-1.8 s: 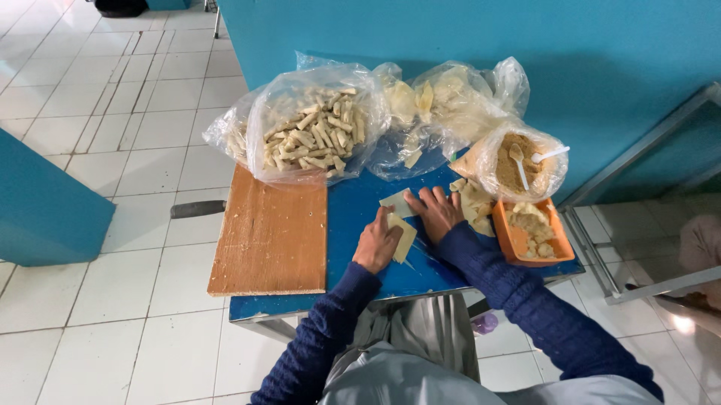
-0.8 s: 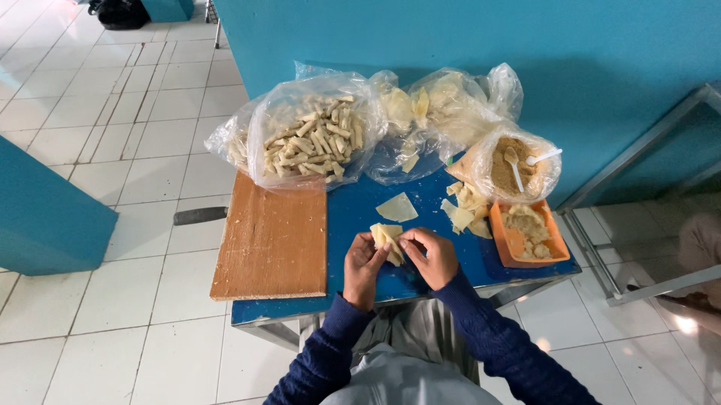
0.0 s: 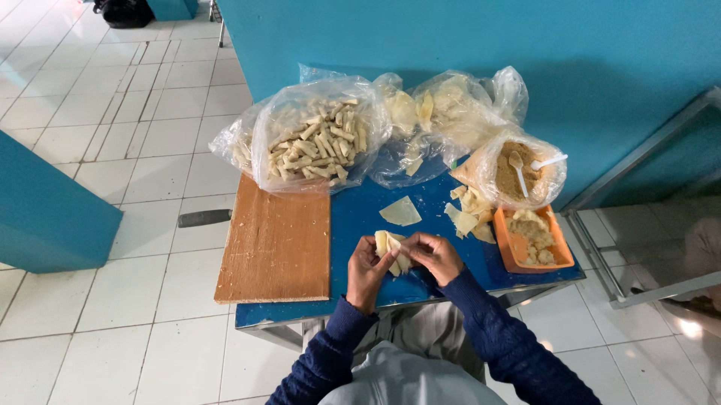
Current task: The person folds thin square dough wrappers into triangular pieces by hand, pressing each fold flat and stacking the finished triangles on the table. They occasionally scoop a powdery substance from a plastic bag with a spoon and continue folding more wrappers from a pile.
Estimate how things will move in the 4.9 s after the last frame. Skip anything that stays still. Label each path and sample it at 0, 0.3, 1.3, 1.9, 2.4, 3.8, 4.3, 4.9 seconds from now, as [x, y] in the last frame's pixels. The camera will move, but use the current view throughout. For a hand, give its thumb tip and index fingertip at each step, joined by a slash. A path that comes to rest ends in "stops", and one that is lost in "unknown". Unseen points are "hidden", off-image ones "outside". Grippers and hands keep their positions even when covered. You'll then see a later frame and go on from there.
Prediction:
stack of thin dough wrappers: [391, 249] [390, 250] [380, 245] [382, 244] [376, 249] [369, 247] [370, 247] [375, 247]
thin dough wrapper: hidden hidden hidden hidden [425, 203] [427, 209] [403, 231] [406, 228]
left hand: [393, 248]/[386, 243] [391, 249]/[387, 241] [376, 245]/[369, 246] [377, 246]/[374, 246] [366, 247]/[363, 249] [351, 250]/[352, 251] [352, 251]/[353, 251] [369, 254]/[367, 254]
right hand: [404, 246]/[399, 249] [406, 247]/[399, 250] [404, 215]/[405, 213] [398, 247]/[399, 232] [429, 205]/[427, 200] [432, 215]/[432, 210] [411, 248]/[404, 242] [387, 253]/[383, 249]

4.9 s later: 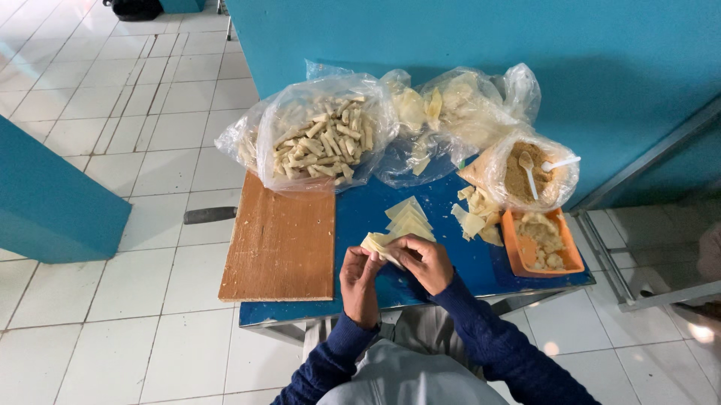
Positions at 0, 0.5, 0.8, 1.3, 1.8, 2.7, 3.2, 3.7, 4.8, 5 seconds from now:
stack of thin dough wrappers: [380, 246] [387, 254] [388, 258] [376, 254] [378, 256] [375, 256] [376, 256] [382, 257] [372, 264] [366, 263]
thin dough wrapper: hidden hidden hidden hidden hidden hidden hidden hidden [409, 251] [427, 236]
left hand: [373, 253]/[372, 254] [378, 256]/[375, 254] [381, 258]/[380, 257] [371, 256]/[366, 259] [376, 257]/[371, 258] [366, 256]/[363, 260] [359, 259]/[361, 257] [375, 264]/[376, 263] [364, 269]/[361, 270] [358, 271]/[354, 271]
right hand: [392, 252]/[388, 248] [404, 249]/[404, 250] [402, 253]/[402, 256] [422, 242]/[418, 237] [409, 264]/[407, 249] [426, 246]/[420, 240] [412, 268]/[411, 258] [394, 259]/[390, 255] [427, 245]/[420, 242] [448, 227]/[444, 223]

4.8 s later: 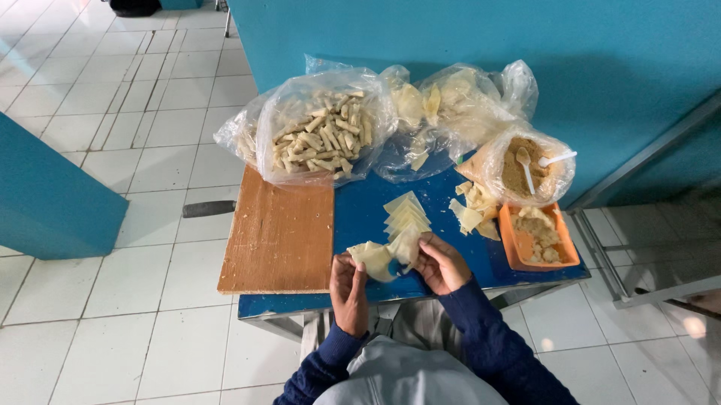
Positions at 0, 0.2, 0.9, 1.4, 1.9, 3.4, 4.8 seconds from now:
thin dough wrapper: [407, 246] [425, 232] [411, 253] [414, 252] [414, 252] hidden hidden
thin dough wrapper: hidden hidden hidden hidden [429, 228] [472, 220] [475, 219]
left hand: [362, 263]/[360, 265] [356, 265]/[353, 266] [359, 264]/[359, 267] [360, 265]/[361, 272] [370, 265]/[354, 251] [397, 271]/[403, 250] [400, 286]/[405, 265]
right hand: [425, 240]/[418, 238] [446, 223]/[442, 219] [414, 271]/[408, 260] [388, 269]/[385, 260] [439, 238]/[437, 230] [483, 224]/[476, 217] [545, 236]/[527, 223]

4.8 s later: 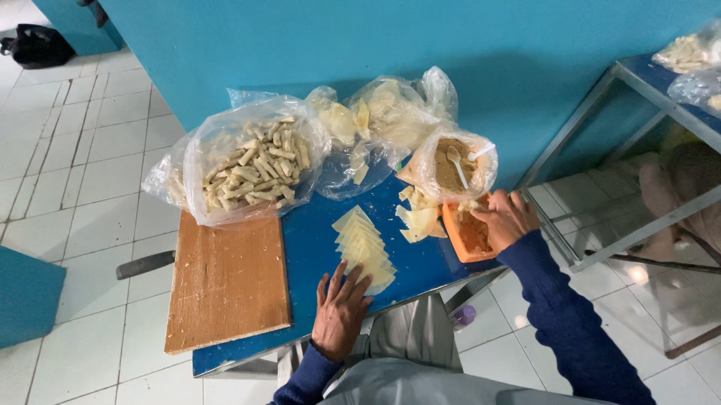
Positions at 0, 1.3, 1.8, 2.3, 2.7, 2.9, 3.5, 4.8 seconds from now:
left hand: [367, 300]/[369, 278] [366, 299]/[360, 272] [369, 298]/[362, 275] [380, 299]/[364, 279] [374, 286]/[361, 261] [368, 279]/[359, 251] [367, 272]/[361, 254] [369, 269]/[358, 252]
right hand: [492, 223]/[474, 214] [391, 270]/[367, 262] [402, 275]/[368, 260] [400, 264]/[371, 244] [392, 247]/[359, 235] [391, 250]/[365, 237] [398, 251]/[364, 238] [475, 262]/[479, 250]

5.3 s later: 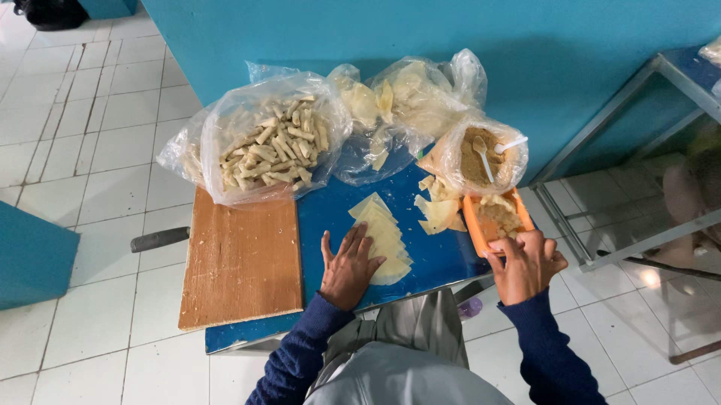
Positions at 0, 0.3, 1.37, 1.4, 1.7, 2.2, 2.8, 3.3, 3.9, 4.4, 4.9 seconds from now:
white plastic spoon: [483, 156] [483, 156] [483, 156] [483, 156] [483, 156] [483, 156] [491, 159] [497, 161] [496, 169] [486, 180] [475, 185]
left hand: [381, 257]/[370, 240] [382, 257]/[371, 240] [376, 245]/[365, 220] [376, 245]/[364, 220] [376, 243]/[365, 219] [373, 241]/[363, 220] [370, 241]/[362, 221] [370, 243]/[362, 222] [369, 242]/[361, 222] [368, 260]/[357, 245] [369, 275]/[356, 274]
right hand: [489, 259]/[494, 249] [481, 259]/[490, 236] [394, 210]/[368, 195] [393, 208]/[369, 193] [401, 205]/[383, 192] [501, 160]/[501, 153] [486, 148]/[487, 137] [510, 160]/[506, 156] [507, 176]/[511, 177] [498, 185]/[495, 181] [496, 193]/[490, 186]

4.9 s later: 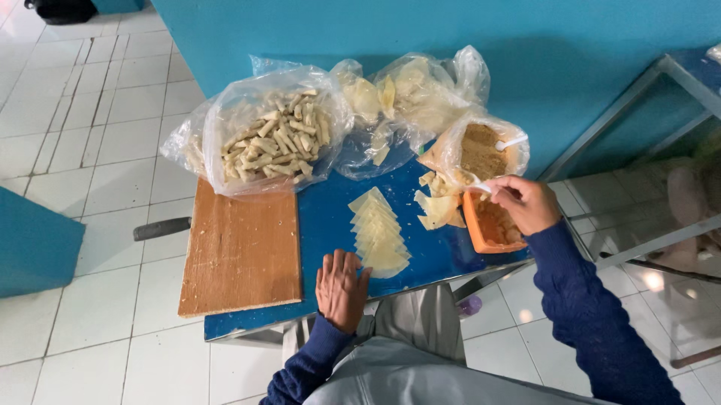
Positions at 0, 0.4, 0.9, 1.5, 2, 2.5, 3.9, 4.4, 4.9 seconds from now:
white plastic spoon: [475, 182] [397, 255] [392, 265] [480, 182] [489, 166] stops
left hand: [368, 270]/[355, 269] [368, 270]/[362, 272] [368, 268]/[365, 269] [379, 272]/[372, 266] [378, 275]/[374, 264] [378, 274]/[377, 263] stops
right hand: [497, 191]/[491, 184] [417, 254]/[413, 249] [421, 268]/[410, 261] [498, 197]/[494, 188] [411, 276]/[410, 268] [401, 262]/[400, 258] [406, 270]/[400, 257] [395, 255]/[395, 251] [391, 263]/[392, 256]

